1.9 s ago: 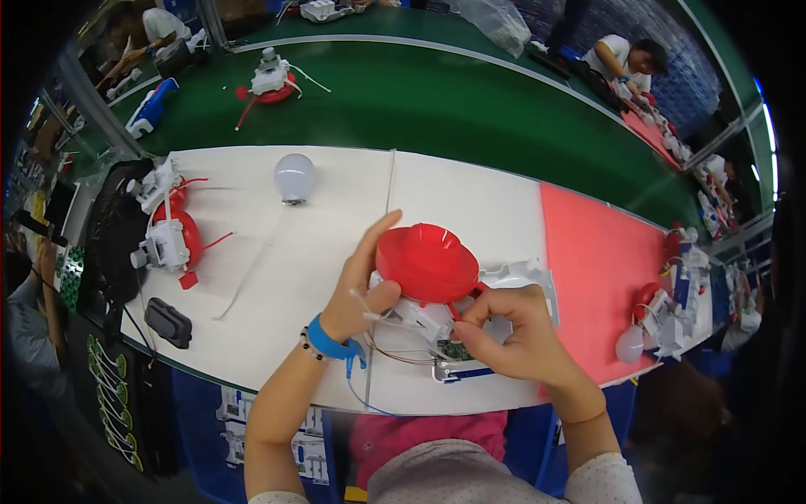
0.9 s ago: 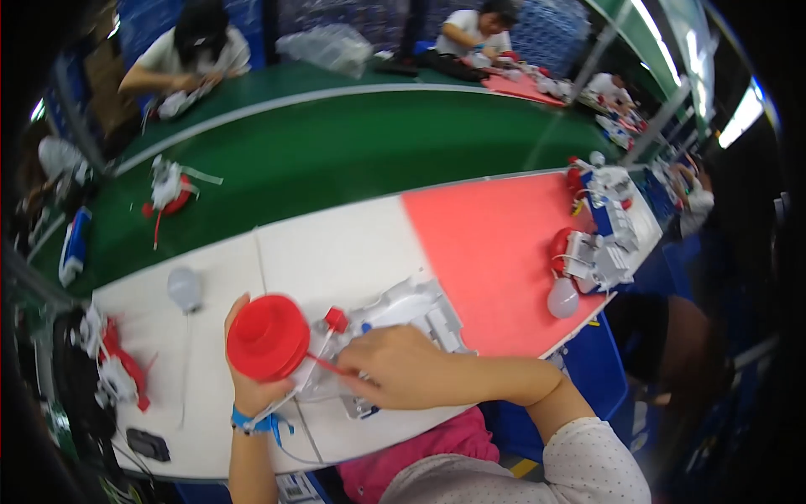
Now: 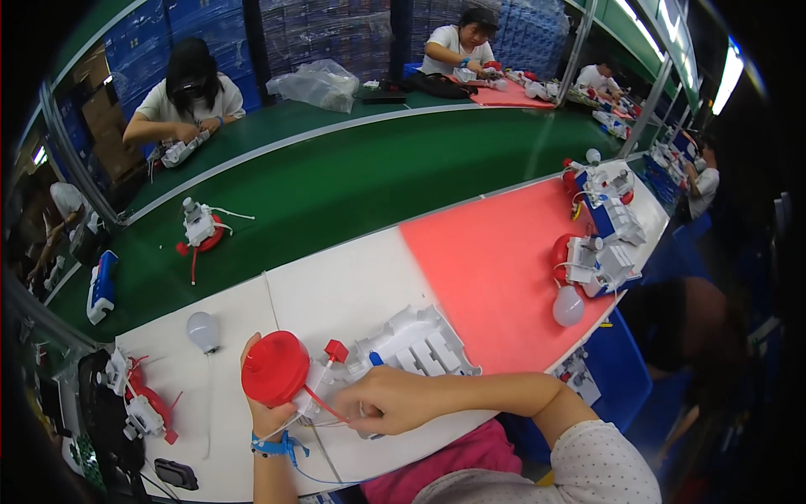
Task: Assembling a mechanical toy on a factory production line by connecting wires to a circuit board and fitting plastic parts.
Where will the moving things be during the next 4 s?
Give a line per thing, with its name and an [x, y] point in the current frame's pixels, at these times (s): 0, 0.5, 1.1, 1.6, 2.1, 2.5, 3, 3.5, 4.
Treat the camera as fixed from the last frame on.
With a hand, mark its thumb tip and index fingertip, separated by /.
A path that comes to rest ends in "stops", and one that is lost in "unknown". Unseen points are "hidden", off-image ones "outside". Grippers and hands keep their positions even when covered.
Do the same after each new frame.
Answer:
red funnel-shaped toy top with white motor housing: [282, 372] [288, 374] [298, 374] [292, 364] [292, 364] [300, 367] [314, 398] [316, 394] [319, 387]
left hand: [293, 407]/[259, 337] [298, 406]/[265, 339] [311, 405]/[275, 340] [316, 394]/[265, 330] [321, 392]/[262, 333] [328, 397]/[269, 332] [345, 434]/[284, 356] [346, 429]/[292, 358] [349, 419]/[297, 350]
right hand: [355, 428]/[349, 419] [352, 427]/[354, 421] [362, 426]/[363, 418] [346, 391]/[341, 369] [361, 364]/[353, 360] [371, 390]/[369, 384] [388, 418]/[387, 410] [387, 416]/[394, 409] [398, 417]/[398, 411]

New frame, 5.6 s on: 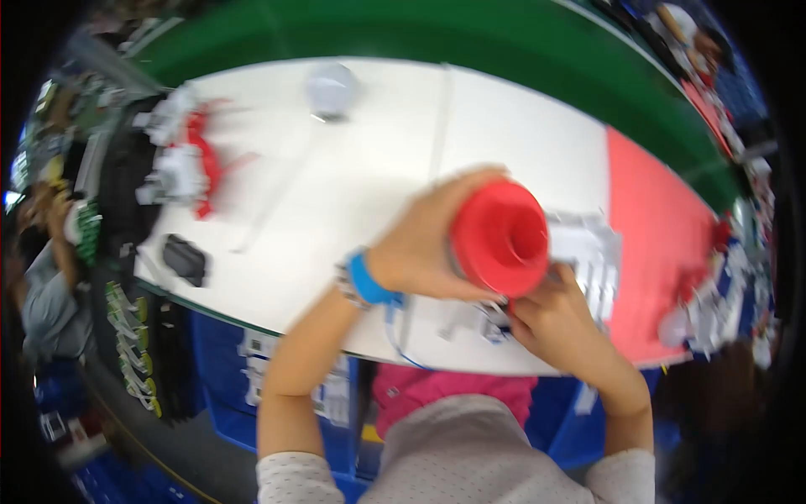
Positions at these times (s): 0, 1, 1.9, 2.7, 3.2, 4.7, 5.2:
red funnel-shaped toy top with white motor housing: [499, 239] [572, 274] [580, 209] [598, 244] [612, 280] [610, 291] [609, 287]
white light bulb with wire: [330, 91] [330, 91] [330, 91] [330, 91] [310, 102] [323, 143] [331, 156]
left hand: [493, 293]/[502, 175] [558, 307]/[637, 227] [529, 160]/[509, 79] [371, 255]/[372, 229] [395, 247]/[406, 240] [492, 250]/[468, 248] [482, 270]/[496, 264]
right hand: [519, 318]/[521, 315] [530, 337]/[601, 199] [622, 245]/[605, 209] unknown

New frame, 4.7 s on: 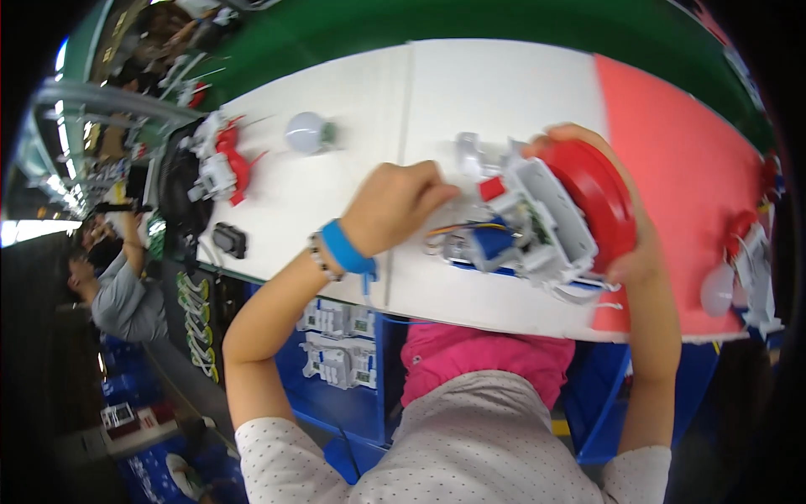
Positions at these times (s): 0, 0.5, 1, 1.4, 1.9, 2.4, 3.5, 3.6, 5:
red funnel-shaped toy top with white motor housing: [560, 212] [549, 204] [547, 216] [550, 217] [558, 213] [579, 211] [546, 223] [539, 231] [528, 227]
white light bulb with wire: [309, 132] [314, 141] [344, 128] [322, 148] [298, 188] [287, 201] [290, 205] [289, 209] [285, 215]
left hand: [454, 194]/[433, 195] [438, 212]/[453, 205] [458, 224]/[450, 213] [454, 224]/[444, 211] [468, 220]/[457, 211] [469, 227]/[462, 214] [466, 230]/[456, 207] [461, 236]/[448, 212] [451, 224]/[439, 217]
right hand: [608, 280]/[552, 126] [599, 282]/[550, 120] [604, 305]/[544, 138] [608, 305]/[541, 131] [607, 303]/[543, 128] [614, 296]/[555, 125] [583, 301]/[545, 155] [578, 308]/[543, 166] [565, 301]/[537, 165]

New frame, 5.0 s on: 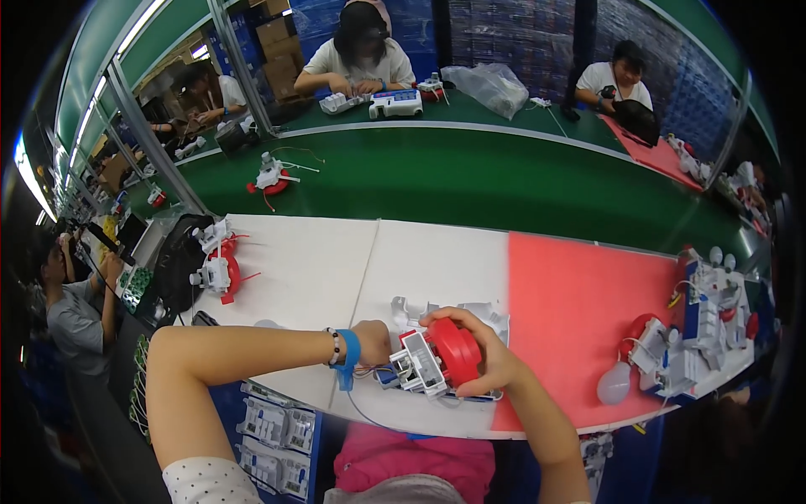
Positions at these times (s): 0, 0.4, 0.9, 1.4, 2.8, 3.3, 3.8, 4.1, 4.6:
red funnel-shaped toy top with white motor housing: [436, 357] [433, 362] [430, 373] [459, 348] [412, 359] [420, 337] [475, 166] [496, 104] [514, 160]
white and blue toy body with circuit board: [441, 338] [441, 338] [441, 338] [441, 338] [441, 338] [470, 342] [501, 214] [518, 150] [535, 195]
white light bulb with wire: [266, 324] [266, 325] [267, 327] [268, 330] [268, 330] [268, 330] [364, 264] [427, 187] [435, 172]
left hand: [386, 358]/[378, 353] [386, 359]/[383, 356] [391, 372]/[384, 358] [401, 347]/[390, 346] [344, 283]/[348, 281] [352, 290]/[355, 285] [389, 323]/[392, 331] [407, 335]/[406, 344] [408, 333]/[403, 339]
right hand: [455, 397]/[436, 315] [457, 401]/[434, 315] [459, 410]/[432, 325] [471, 386]/[449, 294] [471, 402]/[447, 327] [472, 386]/[460, 330] [518, 237]/[533, 184] [536, 164]/[551, 123] [541, 212]/[553, 182]

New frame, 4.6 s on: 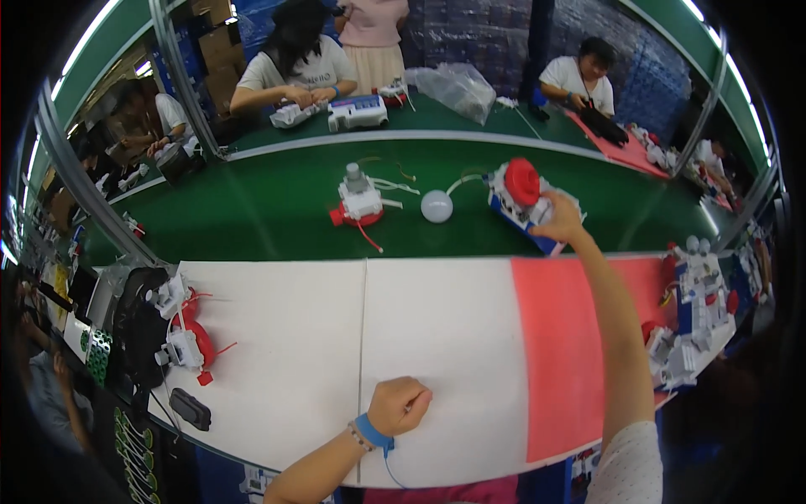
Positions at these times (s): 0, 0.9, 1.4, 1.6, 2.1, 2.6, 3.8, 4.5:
red funnel-shaped toy top with white motor housing: [519, 184] [653, 216] stops
white and blue toy body with circuit board: [535, 217] [662, 234] stops
white light bulb with wire: [436, 205] [433, 251] stops
red funnel-shaped toy top with white motor housing: [360, 200] [360, 200] [394, 203] [400, 207] [295, 239] [211, 294] [219, 289] [219, 289]
left hand: [427, 392]/[423, 399] [434, 389]/[427, 395] [452, 384]/[440, 390] [453, 381]/[438, 391] [450, 377]/[441, 382] [444, 376]/[436, 381] [439, 365]/[437, 365] [418, 349]/[413, 356]
right hand: [534, 230]/[543, 196] [425, 191]/[426, 156] [410, 192]/[433, 170] [417, 195]/[436, 172] [338, 228]/[348, 187] [234, 301]/[222, 252] [320, 369]/[300, 347] [365, 438]/[337, 425]

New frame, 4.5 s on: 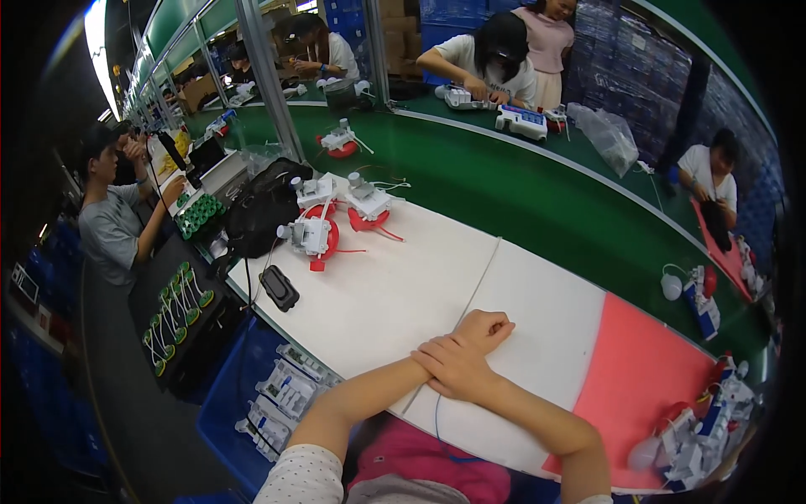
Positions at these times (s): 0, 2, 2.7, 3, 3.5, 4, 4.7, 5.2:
left hand: [511, 326]/[503, 330] [511, 342]/[504, 342] [513, 341]/[506, 342] [506, 344]/[501, 343] stops
right hand: [429, 380]/[417, 354] [425, 383]/[415, 355] [424, 385]/[419, 356] [416, 390]/[413, 359] [416, 383]/[419, 362] [412, 386]/[414, 358] [415, 385]/[413, 360] [405, 388]/[415, 360]

